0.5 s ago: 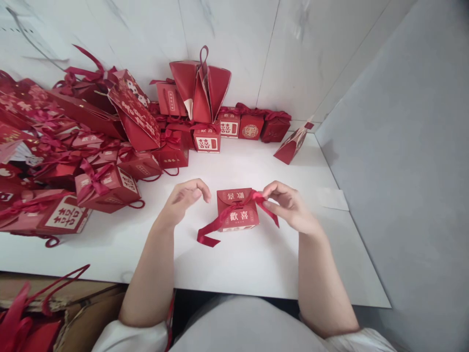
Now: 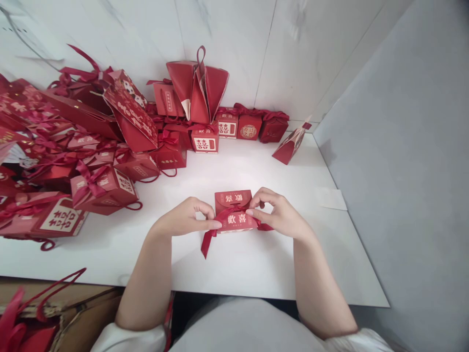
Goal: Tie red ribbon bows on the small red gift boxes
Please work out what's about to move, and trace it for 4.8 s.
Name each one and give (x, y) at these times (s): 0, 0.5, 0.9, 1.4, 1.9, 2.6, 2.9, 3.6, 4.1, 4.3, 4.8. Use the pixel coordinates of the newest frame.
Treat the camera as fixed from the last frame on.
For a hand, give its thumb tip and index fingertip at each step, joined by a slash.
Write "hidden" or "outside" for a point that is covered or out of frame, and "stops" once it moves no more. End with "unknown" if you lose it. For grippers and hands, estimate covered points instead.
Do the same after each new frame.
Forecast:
left hand: (220, 225)/(212, 232) (223, 208)/(210, 218) (219, 207)/(206, 218) (212, 208)/(210, 219) (227, 206)/(232, 204) (231, 206)/(232, 206) (233, 199)/(237, 200) (232, 201)/(237, 198) (238, 207)/(238, 198) (236, 197)/(236, 201) (235, 195)/(234, 196)
right hand: (248, 212)/(253, 213) (253, 206)/(261, 221) (258, 209)/(252, 215) (274, 195)/(269, 210) (255, 196)/(248, 198) (252, 196)/(253, 195) (247, 198)/(243, 192) (243, 201)/(245, 184) (242, 202)/(243, 202) (243, 202)/(243, 204) (245, 205)/(242, 207)

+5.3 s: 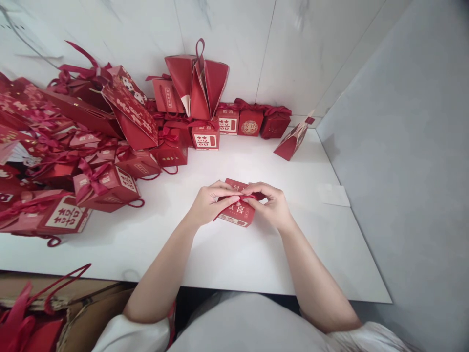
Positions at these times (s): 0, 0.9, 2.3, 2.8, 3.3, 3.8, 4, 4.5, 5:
left hand: (238, 199)/(243, 193) (235, 200)/(242, 194) (233, 200)/(220, 202) (230, 199)/(229, 200) (226, 203)/(223, 208) (216, 204)/(210, 209) (214, 203)/(209, 208) (240, 199)/(239, 196) (228, 199)/(229, 193)
right hand: (245, 199)/(243, 194) (247, 200)/(245, 200) (239, 203)/(238, 201) (242, 200)/(239, 199) (249, 195)/(246, 196) (257, 194)/(255, 195) (257, 194)/(255, 196) (253, 190)/(251, 196) (245, 190)/(243, 195)

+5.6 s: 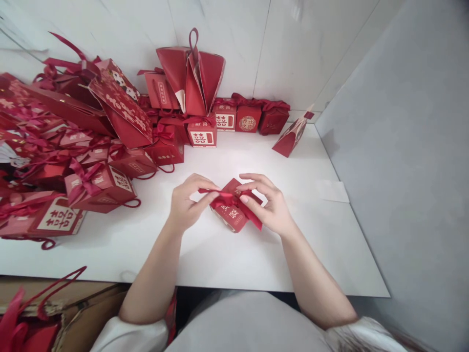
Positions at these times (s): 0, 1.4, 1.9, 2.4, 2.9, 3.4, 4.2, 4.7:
left hand: (216, 192)/(219, 191) (230, 193)/(231, 199) (235, 208)/(232, 208) (221, 209)/(221, 199) (221, 202)/(218, 213) (226, 201)/(215, 214) (227, 209)/(223, 215) (226, 208)/(222, 215)
right hand: (240, 198)/(237, 190) (252, 201)/(258, 209) (251, 218)/(255, 218) (259, 195)/(258, 198) (245, 206)/(250, 208) (245, 206)/(242, 209) (244, 207)/(241, 210) (243, 208)/(237, 209)

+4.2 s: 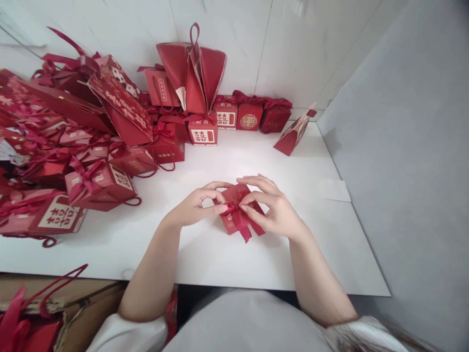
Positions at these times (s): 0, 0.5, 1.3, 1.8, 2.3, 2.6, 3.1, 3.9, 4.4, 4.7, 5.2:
right hand: (246, 206)/(243, 208) (245, 207)/(239, 208) (244, 207)/(241, 207) (251, 206)/(248, 206) (247, 212)/(246, 214) (246, 208)/(243, 210) (247, 207)/(246, 208) (251, 209)/(245, 215) (247, 210)/(245, 212) (247, 204)/(249, 212) (255, 218)/(260, 221)

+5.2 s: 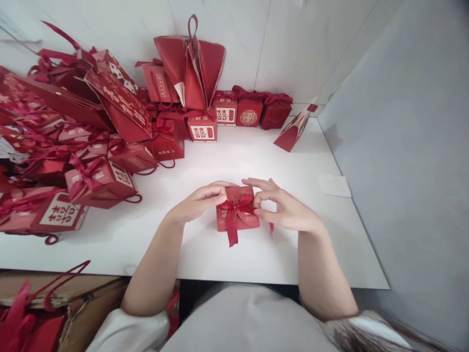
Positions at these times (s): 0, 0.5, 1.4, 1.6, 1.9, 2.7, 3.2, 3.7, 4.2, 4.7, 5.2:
small red gift box with red ribbon: (237, 208) (235, 212) (234, 209) (234, 209) (234, 209) (233, 209) (235, 207) (236, 205) (239, 204) (239, 204) (239, 199)
left hand: (228, 195)/(232, 205) (226, 203)/(225, 214) (229, 201)/(219, 213) (228, 199)/(224, 211) (228, 200)/(222, 212) (228, 200)/(218, 210) (229, 205)/(213, 213) (229, 193)/(220, 202) (238, 207)/(233, 200) (232, 196)/(233, 195) (235, 195)/(233, 190)
right hand: (255, 213)/(260, 217) (255, 199)/(246, 198) (245, 201)/(252, 212) (244, 202)/(253, 214) (244, 199)/(255, 214) (246, 205)/(249, 214) (245, 199)/(258, 208) (248, 195)/(255, 207) (247, 186)/(253, 199) (263, 185)/(263, 198) (251, 201)/(256, 210)

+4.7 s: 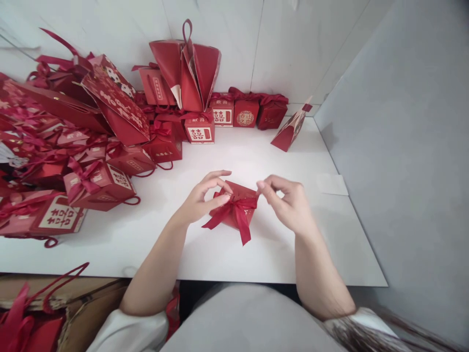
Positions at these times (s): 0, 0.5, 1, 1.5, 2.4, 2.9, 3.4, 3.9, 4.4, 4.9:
small red gift box with red ribbon: (234, 204) (235, 199) (237, 200) (236, 201) (235, 200) (236, 200) (235, 201) (235, 201) (234, 201) (227, 198)
left hand: (228, 197)/(230, 195) (232, 195)/(230, 190) (234, 196)/(233, 193) (232, 201)/(232, 197) (230, 199)/(231, 199) (223, 196)/(222, 196) (228, 189)/(219, 199) (225, 187)/(220, 199) (223, 185)/(227, 194) (218, 182)/(219, 174)
right hand: (257, 184)/(259, 198) (246, 201)/(252, 209) (253, 203)/(258, 207) (246, 203)/(245, 205) (247, 205)/(245, 209) (239, 197)/(238, 194) (244, 197)/(234, 196) (237, 198)/(235, 195) (236, 200)/(235, 200) (264, 170)/(261, 186)

